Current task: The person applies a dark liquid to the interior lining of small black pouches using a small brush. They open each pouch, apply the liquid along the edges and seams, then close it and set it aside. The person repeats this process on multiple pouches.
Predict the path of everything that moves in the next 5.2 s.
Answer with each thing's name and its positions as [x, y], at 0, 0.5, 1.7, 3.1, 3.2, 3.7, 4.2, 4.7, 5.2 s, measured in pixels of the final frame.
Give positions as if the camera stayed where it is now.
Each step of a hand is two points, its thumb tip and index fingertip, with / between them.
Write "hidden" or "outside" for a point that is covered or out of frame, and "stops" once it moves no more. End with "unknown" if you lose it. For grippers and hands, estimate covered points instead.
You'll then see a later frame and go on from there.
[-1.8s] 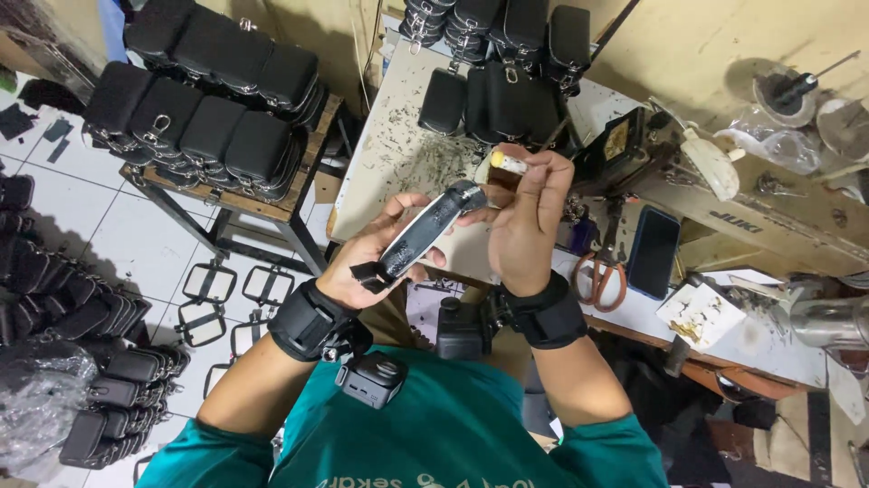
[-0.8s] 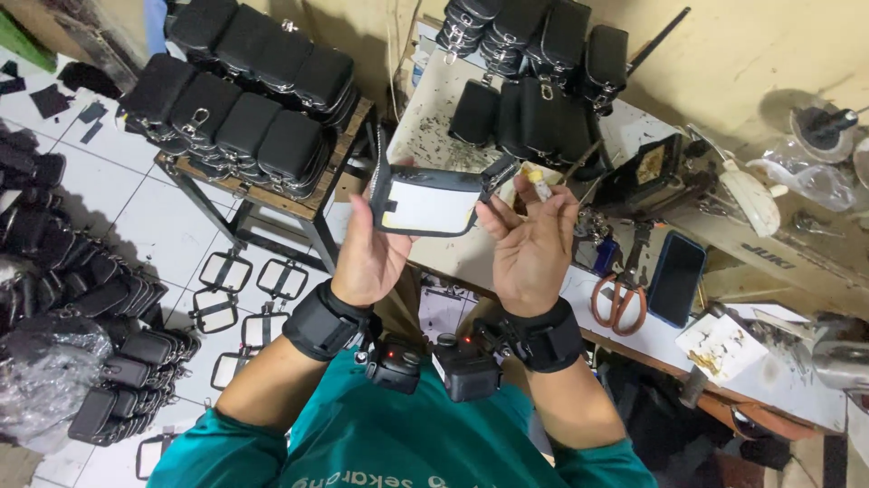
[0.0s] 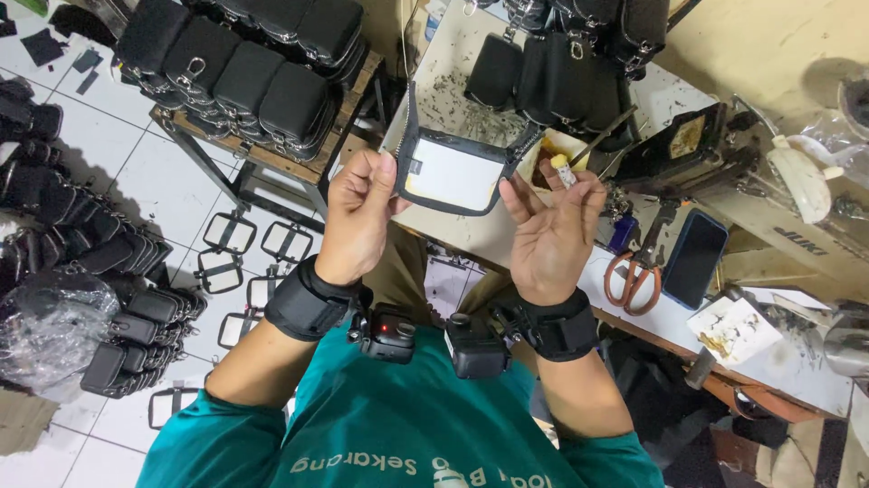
black zip pouch with white lining: [451, 174] [454, 180] [448, 176] [469, 195] [467, 194] [467, 205] [470, 203] [471, 216] [479, 225]
small white glue brush: [565, 172] [572, 176] [565, 185] [475, 189] [471, 191] [459, 213] [461, 217] [467, 212] [499, 187]
left hand: [384, 158]/[398, 177] [390, 171]/[399, 183] [396, 178]/[404, 186] [442, 190]/[446, 204] [441, 189]/[447, 203] [437, 188]/[445, 197] [437, 187]/[445, 191] [440, 193]/[450, 198] [445, 197]/[452, 204]
right hand: [591, 185]/[577, 177] [598, 187]/[587, 179] [574, 178]/[575, 164] [474, 185]/[477, 181] [471, 192]/[469, 188] [474, 212]/[456, 216] [476, 223]/[451, 224] [481, 210]/[456, 211] [515, 192]/[496, 188]

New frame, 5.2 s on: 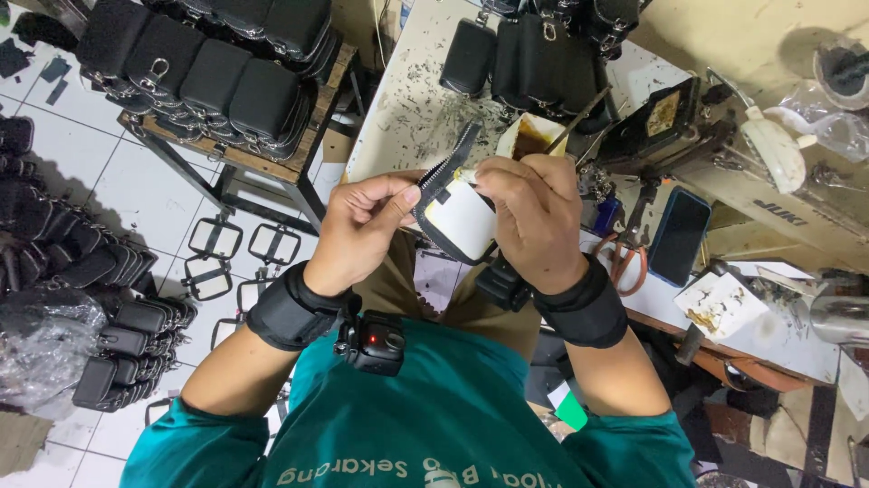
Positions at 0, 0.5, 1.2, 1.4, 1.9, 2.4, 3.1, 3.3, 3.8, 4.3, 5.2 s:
black zip pouch with white lining: [458, 217] [454, 211] [441, 176] [442, 162] [405, 143] [389, 163] [426, 178] [446, 184] stops
small white glue brush: [472, 178] [495, 187] [477, 217] [480, 202] [512, 192] [537, 152] [536, 162] [510, 159] [470, 145] [450, 178] [430, 232]
left hand: [421, 190]/[429, 197] [416, 181]/[423, 195] [388, 150]/[398, 163] [372, 149]/[409, 146] [376, 166]/[371, 157] [351, 160]/[353, 159] [394, 168]/[401, 154] [411, 175]/[418, 160] [417, 181]/[426, 166] [416, 176]/[427, 161] [426, 174]/[437, 169]
right hand: [488, 182]/[470, 178] [514, 182]/[505, 177] [500, 203]/[495, 198] [505, 190]/[499, 185] [535, 193]/[536, 183] [533, 143]/[537, 143] [552, 154]/[547, 140] [525, 152]/[526, 140] [487, 137]/[484, 130] [456, 173]/[454, 165] [448, 238]/[440, 244]

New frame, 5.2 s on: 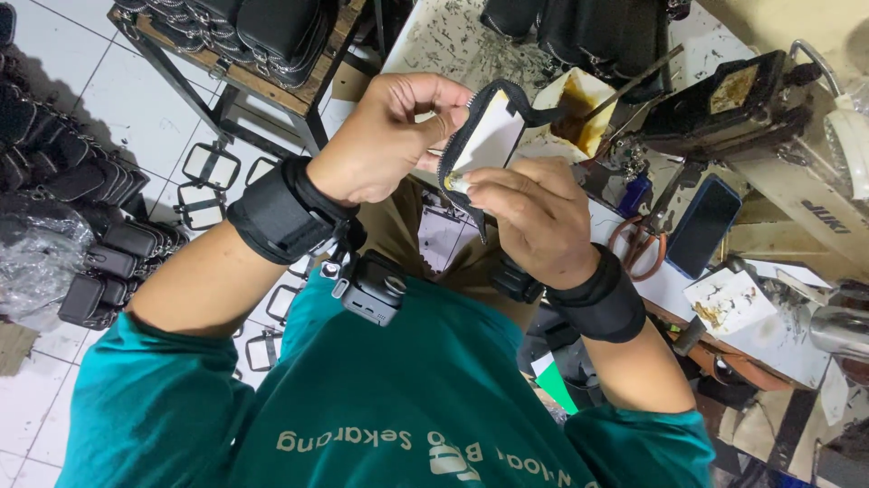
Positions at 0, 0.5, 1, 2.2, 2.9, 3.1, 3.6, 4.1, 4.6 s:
black zip pouch with white lining: [485, 138] [477, 133] [481, 159] [486, 165] [463, 159] [469, 142] [502, 130] [419, 101] [441, 114]
small white glue brush: [464, 184] [481, 198] hidden [479, 200] [548, 185] [552, 174] [545, 156] [581, 113] [586, 121]
left hand: [464, 117]/[478, 112] [448, 104]/[463, 87] [463, 130]/[480, 115] [458, 131]/[472, 126] [424, 106]/[441, 94] [411, 82]/[430, 83] [448, 137]/[449, 135] [360, 104]/[366, 105] [388, 118]/[396, 113]
right hand: [483, 193]/[475, 198] [494, 214]/[494, 218] [536, 154]/[523, 155] [500, 201]/[469, 202] [576, 170]/[576, 164] [584, 158]/[576, 154] [565, 149]/[565, 143] [584, 105]/[587, 103] [598, 110]/[597, 104]

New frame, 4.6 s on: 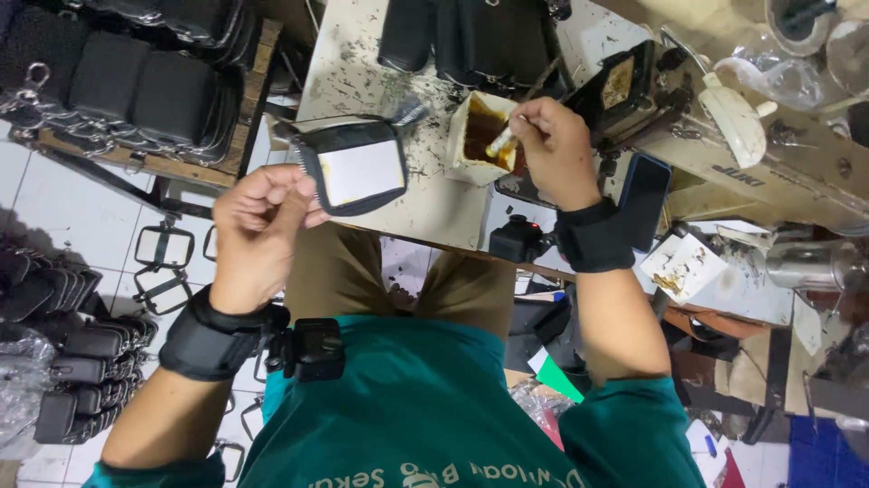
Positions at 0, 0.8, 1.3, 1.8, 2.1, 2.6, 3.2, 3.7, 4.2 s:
black zip pouch with white lining: [356, 168] [406, 179] [403, 187] [403, 203] [403, 203] [400, 200] [389, 165] [378, 145] [323, 138]
small white glue brush: [504, 138] [402, 161] [398, 180] [387, 217] [385, 225] [392, 234] [446, 196] [437, 190] [497, 131]
left hand: [305, 183]/[312, 177] [368, 188]/[374, 180] [366, 187]/[375, 182] [369, 183]/[377, 179] [372, 182]/[380, 179] [364, 174]/[371, 176] [322, 145]/[341, 144] [353, 166]/[348, 165] [288, 149]/[291, 151]
right hand: [512, 125]/[510, 121] [418, 150]/[416, 138] [410, 172]/[408, 161] [402, 216]/[394, 209] [405, 227]/[388, 225] [412, 237]/[390, 242] [470, 183]/[471, 178] [462, 184]/[462, 178] [498, 120]/[500, 120]

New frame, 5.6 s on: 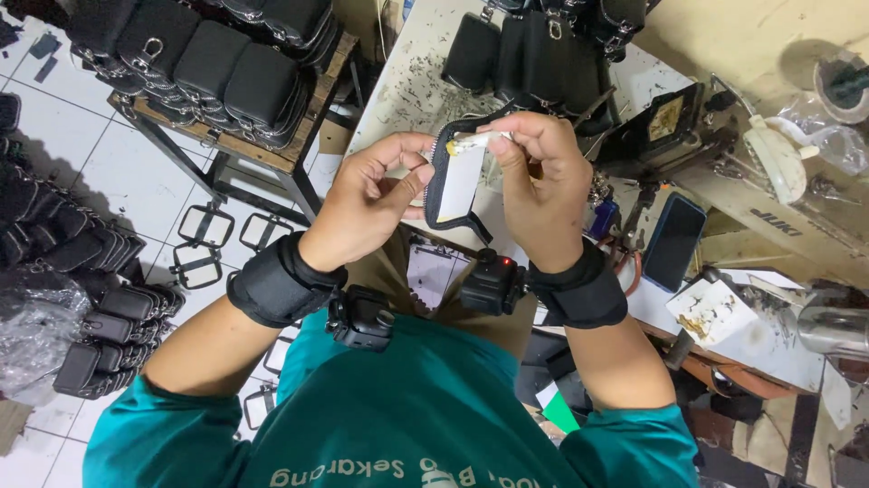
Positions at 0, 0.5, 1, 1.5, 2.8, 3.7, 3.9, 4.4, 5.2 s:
black zip pouch with white lining: [458, 176] [451, 170] [450, 174] [450, 174] [443, 209] [392, 214] [385, 210] [386, 213] [235, 254]
small white glue brush: [477, 141] [459, 174] [440, 212] [444, 223] [477, 220] [506, 215] [496, 214] [457, 213] [465, 236]
left hand: [425, 168]/[439, 144] [421, 162]/[438, 138] [424, 163]/[435, 141] [418, 157]/[431, 142] [415, 183]/[430, 162] [342, 180]/[359, 161] [326, 178]/[344, 159] [325, 179]/[341, 160] [205, 256]/[210, 242]
right hand: [494, 133]/[490, 127] [469, 170]/[469, 164] [454, 211]/[453, 208] [462, 225]/[456, 232] [499, 230]/[478, 220] [527, 211]/[529, 210] [513, 217]/[516, 210] [479, 219]/[469, 219] [475, 236]/[490, 228]

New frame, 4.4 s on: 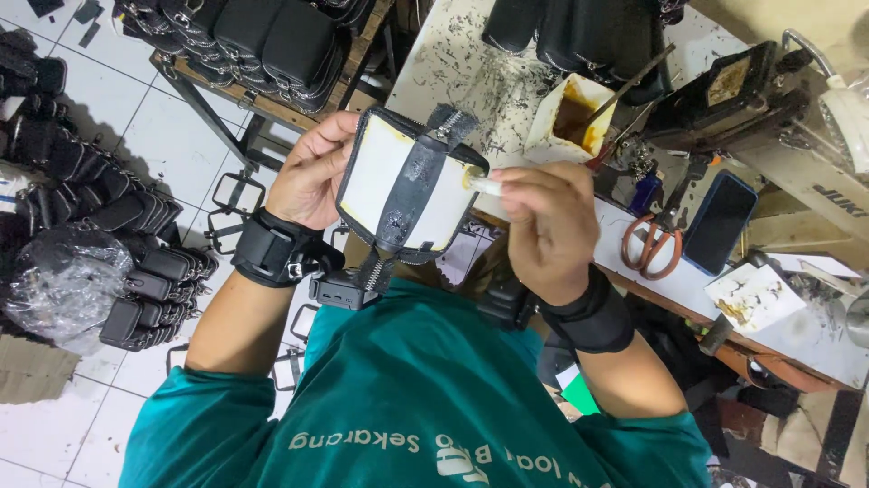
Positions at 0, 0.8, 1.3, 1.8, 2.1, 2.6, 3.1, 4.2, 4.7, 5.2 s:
black zip pouch with white lining: [410, 186] [257, 219] [279, 359] [332, 448] [332, 482] [332, 482] [332, 482] hidden hidden hidden
small white glue brush: [486, 186] [490, 213] [462, 210] [431, 216] [418, 217] [448, 196] [518, 172] [535, 165] [527, 154] [485, 179]
black zip pouch: [512, 22] [512, 22] [512, 22] [512, 22] [512, 22] [512, 22] [512, 22] outside outside [528, 40]
left hand: [349, 147]/[367, 128] [229, 220]/[234, 206] [258, 357]/[268, 345] [310, 452]/[316, 437] [306, 484]/[301, 471] [256, 385]/[253, 378] [275, 221]/[275, 203] [379, 58]/[366, 6] [526, 59]/[492, 10] [524, 87]/[495, 26]
right hand: [509, 193]/[498, 193] [501, 213]/[517, 205] [466, 206]/[478, 202] [432, 212]/[442, 208] [418, 214]/[428, 207] [452, 188]/[463, 176] [530, 172]/[535, 163] [548, 173]/[556, 162] [549, 164]/[538, 142] [488, 198]/[497, 170]

